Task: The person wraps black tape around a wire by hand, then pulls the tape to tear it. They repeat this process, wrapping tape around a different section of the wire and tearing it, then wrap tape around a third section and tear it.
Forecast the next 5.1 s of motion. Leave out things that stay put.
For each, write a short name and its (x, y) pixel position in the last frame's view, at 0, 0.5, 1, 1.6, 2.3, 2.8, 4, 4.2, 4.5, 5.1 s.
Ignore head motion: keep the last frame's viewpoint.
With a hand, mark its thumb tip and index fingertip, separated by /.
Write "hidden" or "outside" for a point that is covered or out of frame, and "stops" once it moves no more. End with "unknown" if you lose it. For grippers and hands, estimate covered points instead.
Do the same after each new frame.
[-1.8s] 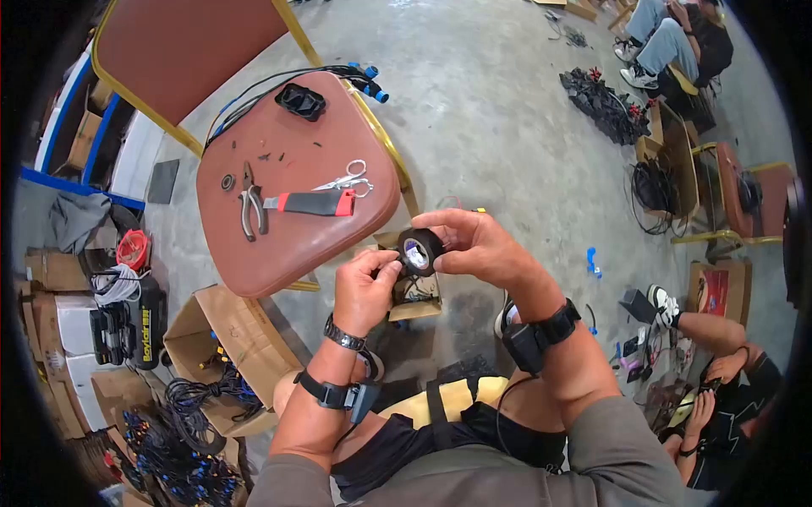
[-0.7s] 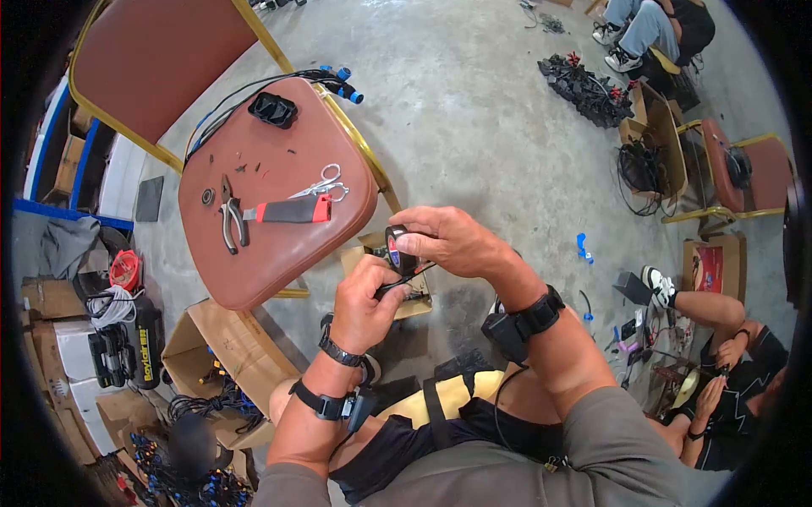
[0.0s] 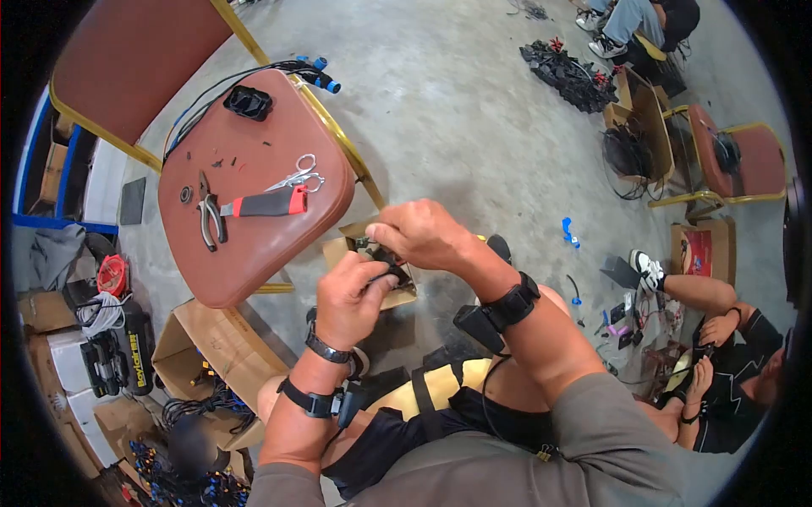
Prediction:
black electrical tape roll: (388, 259) (359, 252) (364, 255) (359, 258) (365, 252) (364, 244) (374, 246) (375, 244) (383, 253) (349, 244)
wire harness with yellow connector: (400, 266) (380, 230) (388, 237) (368, 218) (368, 217) (377, 253) (390, 264) (392, 263) (398, 262) (370, 210)
left hand: (390, 280)/(386, 271) (354, 261)/(347, 254) (363, 268)/(355, 261) (343, 253)/(339, 251) (342, 249)/(340, 239) (356, 261)/(357, 252) (380, 279)/(368, 277) (385, 278)/(371, 276) (387, 276)/(376, 269) (342, 251)/(335, 242)
right hand: (376, 230)/(387, 235) (399, 227)/(388, 205) (398, 236)/(398, 232) (375, 260)/(375, 243) (372, 268)/(362, 238) (388, 265)/(360, 224) (372, 229)/(363, 218) (371, 224)/(366, 218) (373, 221)/(387, 232) (369, 253)/(369, 239)

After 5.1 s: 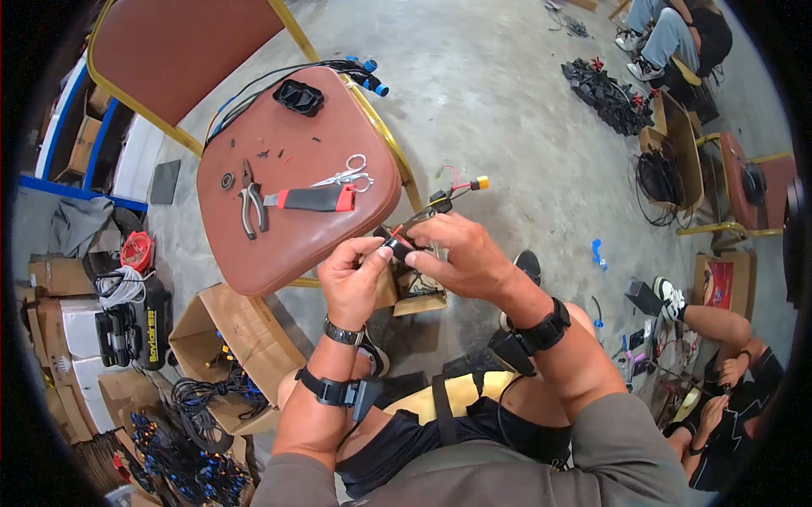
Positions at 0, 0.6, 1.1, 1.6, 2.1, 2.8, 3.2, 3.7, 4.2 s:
black electrical tape roll: (396, 246) (398, 249) (401, 250) (417, 240) (420, 239) (422, 248) (402, 247) (403, 247) (410, 250)
wire harness with yellow connector: (417, 215) (402, 211) (399, 211) (417, 225) (426, 263) (432, 262) (421, 225) (412, 211) (404, 209)
left hand: (387, 252)/(381, 242) (371, 245)/(368, 231) (371, 246)/(366, 230) (390, 250)/(385, 237) (413, 270)/(410, 266) (421, 276)/(414, 264) (399, 255)/(395, 243) (382, 248)/(378, 232) (374, 245)/(372, 230)
right hand: (414, 257)/(416, 243) (408, 261)/(403, 241) (415, 263)/(410, 242) (420, 252)/(411, 227) (428, 236)/(414, 214) (428, 239)/(423, 223) (427, 243)/(429, 238) (404, 263)/(409, 247) (417, 269)/(420, 255)

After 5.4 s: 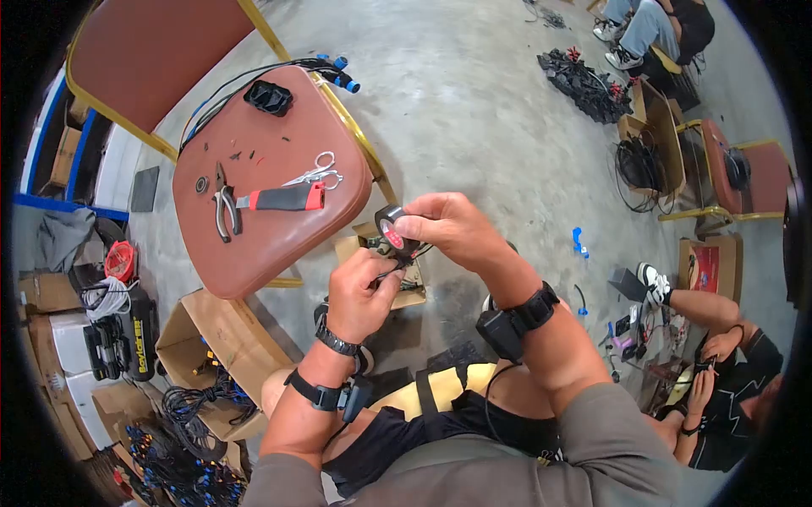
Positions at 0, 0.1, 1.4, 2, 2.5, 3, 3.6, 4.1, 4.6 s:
black electrical tape roll: (396, 232) (397, 234) (379, 246) (380, 243) (388, 249) (387, 264) (379, 253) (396, 258) (400, 259)
wire harness with yellow connector: (415, 256) (415, 257) (377, 203) (378, 206) (383, 212) (400, 227) (390, 204) stops
left hand: (398, 274)/(393, 268) (399, 275)/(394, 270) (356, 248)/(354, 248) (352, 254)/(356, 256) (362, 264)/(366, 266) (367, 275)/(372, 272) (345, 257)/(353, 254) (358, 254)/(358, 248) (363, 248)/(361, 240)
right hand: (398, 222)/(396, 226) (397, 221)/(397, 229) (374, 258)/(373, 215) (385, 210)/(371, 207) (392, 212)/(378, 203) (386, 264)/(372, 258) (381, 251)/(368, 246) (385, 243)/(370, 247) (388, 235)/(380, 250)

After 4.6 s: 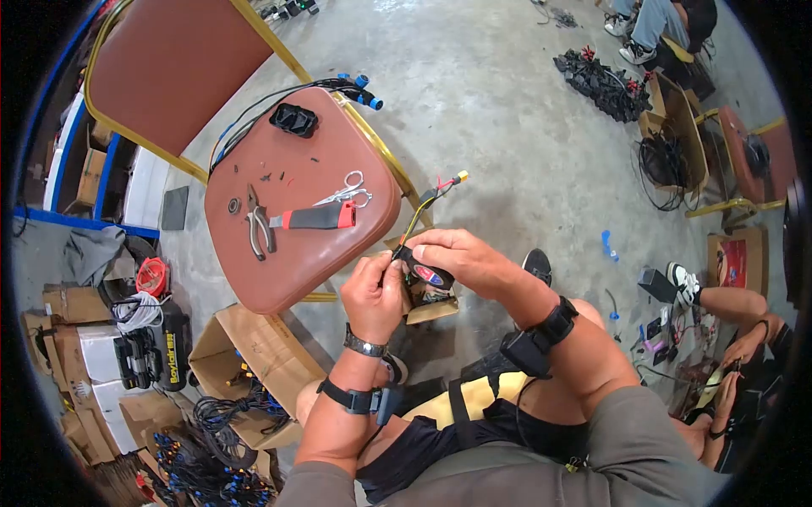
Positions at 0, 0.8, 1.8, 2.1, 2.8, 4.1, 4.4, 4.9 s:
black electrical tape roll: (430, 273) (422, 266) (423, 255) (423, 257) (410, 265) (421, 279) (428, 280) (429, 279)
wire harness with yellow connector: (416, 218) (440, 262) (445, 277) (449, 277) (421, 251) (417, 223) (422, 227) (426, 221)
left hand: (394, 263)/(392, 255) (414, 281)/(413, 275) (430, 292)/(416, 291) (432, 289)/(422, 287) (405, 268)/(399, 261) (385, 269)/(385, 251) (394, 269)/(393, 257) (397, 267)/(403, 253)
right hand: (417, 250)/(410, 264) (437, 285)/(422, 255) (425, 249)/(431, 262) (420, 235)/(432, 257) (432, 242)/(432, 243) (404, 265)/(398, 261) (412, 258)/(404, 268) (415, 255)/(412, 259)

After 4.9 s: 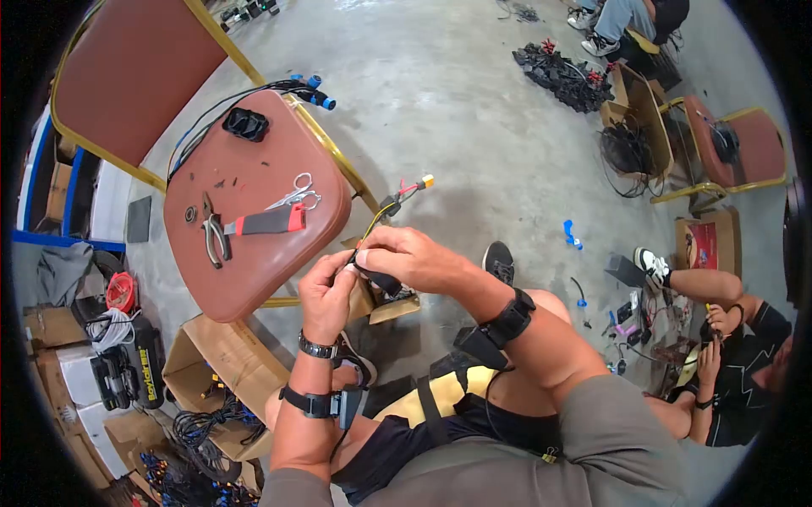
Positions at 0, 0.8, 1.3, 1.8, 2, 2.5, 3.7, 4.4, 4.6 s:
black electrical tape roll: (381, 278) (375, 275) (388, 248) (391, 233) (390, 236) (389, 231) (371, 248) (362, 245) (369, 247)
wire harness with yellow connector: (377, 219) (378, 254) (406, 259) (413, 249) (417, 248) (407, 244) (378, 215) (358, 209) (367, 215)
left hand: (350, 268)/(355, 253) (368, 274)/(368, 266) (385, 275)/(382, 270) (391, 268)/(382, 261) (393, 269)/(383, 261) (391, 258)/(379, 247) (354, 255)/(353, 245) (331, 244)/(327, 232) (339, 246)/(334, 232)
right hand: (364, 255)/(364, 259) (380, 302)/(368, 258) (370, 240)/(400, 248) (373, 202)/(400, 237) (374, 203)/(395, 234) (381, 219)/(387, 219) (363, 256)/(354, 243) (361, 253)/(348, 240) (368, 264)/(351, 237)

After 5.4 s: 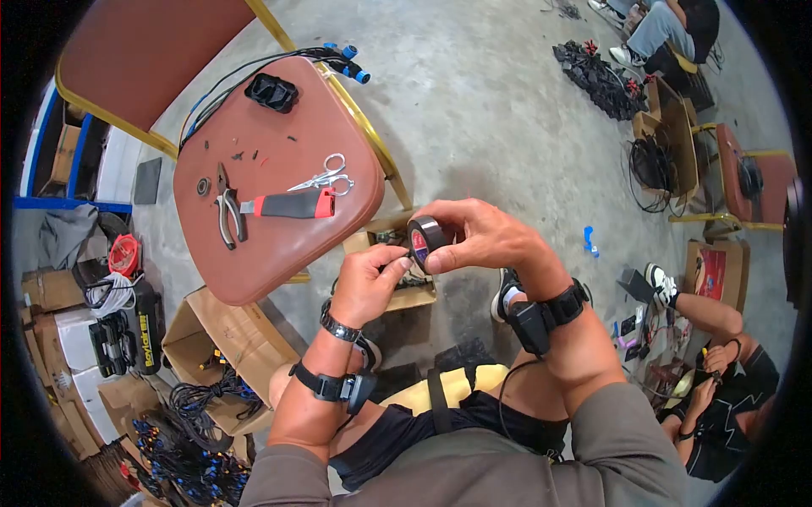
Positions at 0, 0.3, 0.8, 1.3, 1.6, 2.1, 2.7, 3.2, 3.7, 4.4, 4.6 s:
black electrical tape roll: (426, 242) (428, 239) (419, 252) (434, 263) (396, 257) (392, 233) (398, 242) (390, 237) (401, 244) (408, 249) (404, 241)
wire harness with yellow connector: (419, 253) (435, 264) (440, 266) (454, 265) (412, 241) (414, 215) (413, 217) (403, 197) (412, 215) stops
left hand: (405, 261)/(407, 253) (420, 279)/(416, 272) (426, 280)/(418, 273) (429, 282)/(428, 272) (403, 257)/(398, 248) (389, 246)/(385, 235) (390, 250)/(391, 243) (383, 248)/(381, 238) (396, 253)/(392, 243) (398, 257)/(399, 248) (391, 256)/(393, 248)
right hand: (426, 269)/(414, 231) (420, 244)/(432, 240) (402, 218)/(424, 238) (414, 221)/(422, 226) (417, 217)/(425, 217) (411, 256)/(414, 225) (391, 254)/(380, 230) (408, 208)/(401, 210) (409, 204)/(408, 213) (409, 217)/(402, 219) (401, 250)/(386, 230)

